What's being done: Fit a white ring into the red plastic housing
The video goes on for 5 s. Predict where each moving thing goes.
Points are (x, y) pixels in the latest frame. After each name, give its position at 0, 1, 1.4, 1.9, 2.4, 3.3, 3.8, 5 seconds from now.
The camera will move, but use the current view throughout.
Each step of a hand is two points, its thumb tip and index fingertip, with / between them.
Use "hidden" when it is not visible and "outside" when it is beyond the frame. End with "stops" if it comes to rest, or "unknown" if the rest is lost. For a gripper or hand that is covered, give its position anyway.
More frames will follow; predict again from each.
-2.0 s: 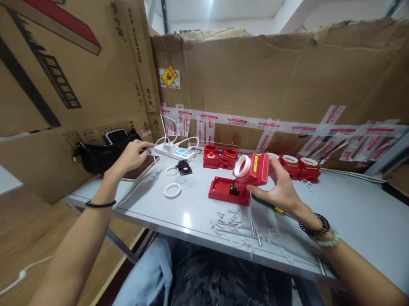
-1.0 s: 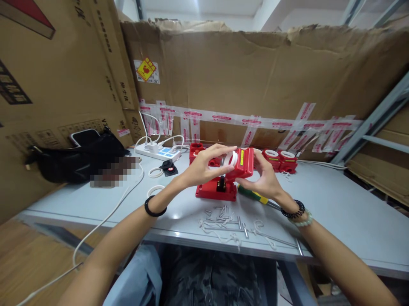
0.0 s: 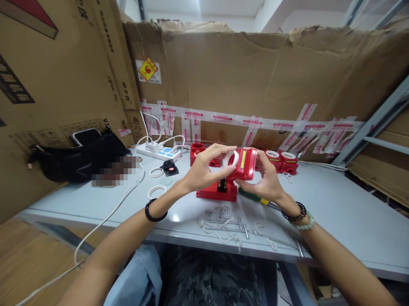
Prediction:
red plastic housing with yellow label: (244, 165) (245, 166) (247, 177) (245, 176) (242, 176) stops
left hand: (234, 169)/(239, 149) (234, 173)/(242, 150) (236, 181)/(249, 160) (234, 178)/(242, 156) (232, 175)/(239, 153) stops
right hand: (235, 183)/(244, 150) (237, 184)/(244, 151) (250, 175)/(240, 161) (248, 168)/(237, 163) (247, 168)/(237, 162) (243, 176)/(238, 156) stops

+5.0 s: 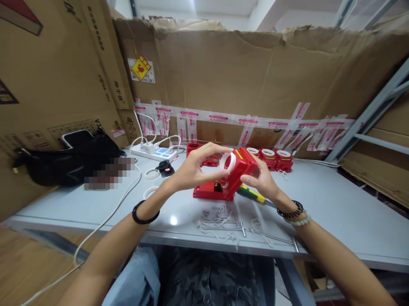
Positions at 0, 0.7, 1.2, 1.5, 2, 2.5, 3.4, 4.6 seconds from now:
red plastic housing with yellow label: (239, 172) (239, 173) (241, 165) (242, 165) (245, 165) (234, 172) (228, 179) (219, 161)
white plastic ring: (229, 163) (229, 164) (228, 161) (230, 163) (221, 159) (225, 163) (232, 172) (234, 170)
left hand: (228, 175)/(234, 153) (228, 178)/(240, 155) (229, 171)/(232, 149) (229, 177)/(238, 152) (225, 174)/(226, 148) (229, 175)/(233, 153) (228, 180)/(238, 169) (226, 172)/(224, 152)
right hand: (238, 176)/(234, 155) (242, 175)/(234, 159) (233, 185)/(243, 148) (236, 184)/(243, 147) (237, 181)/(242, 151) (230, 185)/(234, 159) (226, 180)/(225, 160) (232, 187)/(237, 157)

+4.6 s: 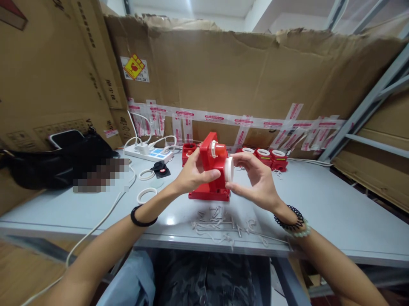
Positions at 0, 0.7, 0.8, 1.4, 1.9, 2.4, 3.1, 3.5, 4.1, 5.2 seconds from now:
red plastic housing with yellow label: (213, 162) (221, 169) (221, 168) (206, 166) (208, 169) (208, 168) (210, 168) (210, 170) (207, 170) (203, 182)
white plastic ring: (229, 170) (231, 179) (231, 177) (220, 175) (219, 177) (219, 177) (219, 177) (220, 178) (218, 178) (213, 188)
left hand: (220, 172)/(219, 152) (226, 190)/(222, 157) (227, 187)/(222, 158) (213, 174)/(211, 157) (215, 179)/(214, 160) (215, 179)/(214, 163) (217, 186)/(214, 163) (215, 190)/(211, 160) (214, 181)/(212, 162) (211, 165)/(218, 176)
right hand: (226, 187)/(231, 157) (233, 169)/(231, 190) (235, 169)/(234, 192) (220, 187)/(220, 162) (219, 189)/(219, 166) (220, 188)/(217, 166) (218, 188)/(216, 169) (218, 188)/(215, 173) (217, 192)/(216, 168) (223, 191)/(210, 185)

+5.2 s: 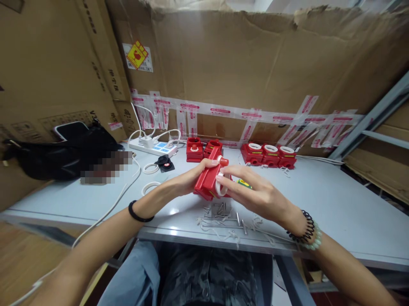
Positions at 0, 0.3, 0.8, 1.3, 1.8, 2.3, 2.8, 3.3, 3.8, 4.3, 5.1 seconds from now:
red plastic housing with yellow label: (210, 178) (211, 173) (212, 172) (213, 171) (214, 171) (218, 168) (225, 183) (211, 162) (220, 173) (218, 166) (217, 161)
white plastic ring: (221, 184) (232, 178) (224, 180) (225, 179) (226, 178) (230, 176) (236, 175) (228, 171) (233, 180) (231, 173) (231, 169)
left hand: (219, 161)/(226, 172) (217, 157)/(221, 166) (219, 159)/(228, 169) (222, 161)/(227, 162) (222, 164)/(222, 160) (227, 179)/(221, 159) (232, 205)/(224, 164) (229, 182)/(225, 163) (232, 197)/(225, 162) (230, 188)/(224, 159) (230, 182)/(220, 155)
right hand: (231, 189)/(218, 182) (237, 186)/(227, 172) (230, 190)/(223, 168) (230, 188)/(223, 166) (229, 189)/(224, 165) (228, 183)/(226, 172) (237, 167)/(234, 194) (233, 181)/(233, 157) (232, 175)/(235, 184) (229, 178)/(231, 180) (234, 172)/(230, 169)

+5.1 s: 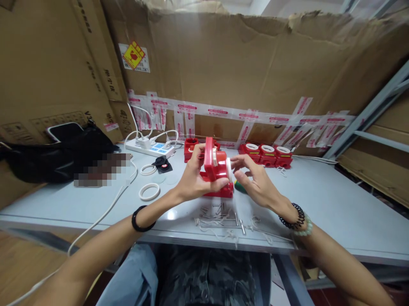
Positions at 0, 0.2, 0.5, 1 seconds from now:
red plastic housing with yellow label: (215, 162) (213, 161) (222, 171) (222, 179)
white plastic ring: (229, 169) (227, 169) (233, 177) (233, 174)
left hand: (228, 182)/(218, 155) (226, 179)/(217, 156) (228, 195)/(220, 156) (228, 197)/(225, 162)
right hand: (232, 172)/(228, 169) (228, 177)/(224, 164) (230, 174)/(228, 183) (234, 169)/(234, 184)

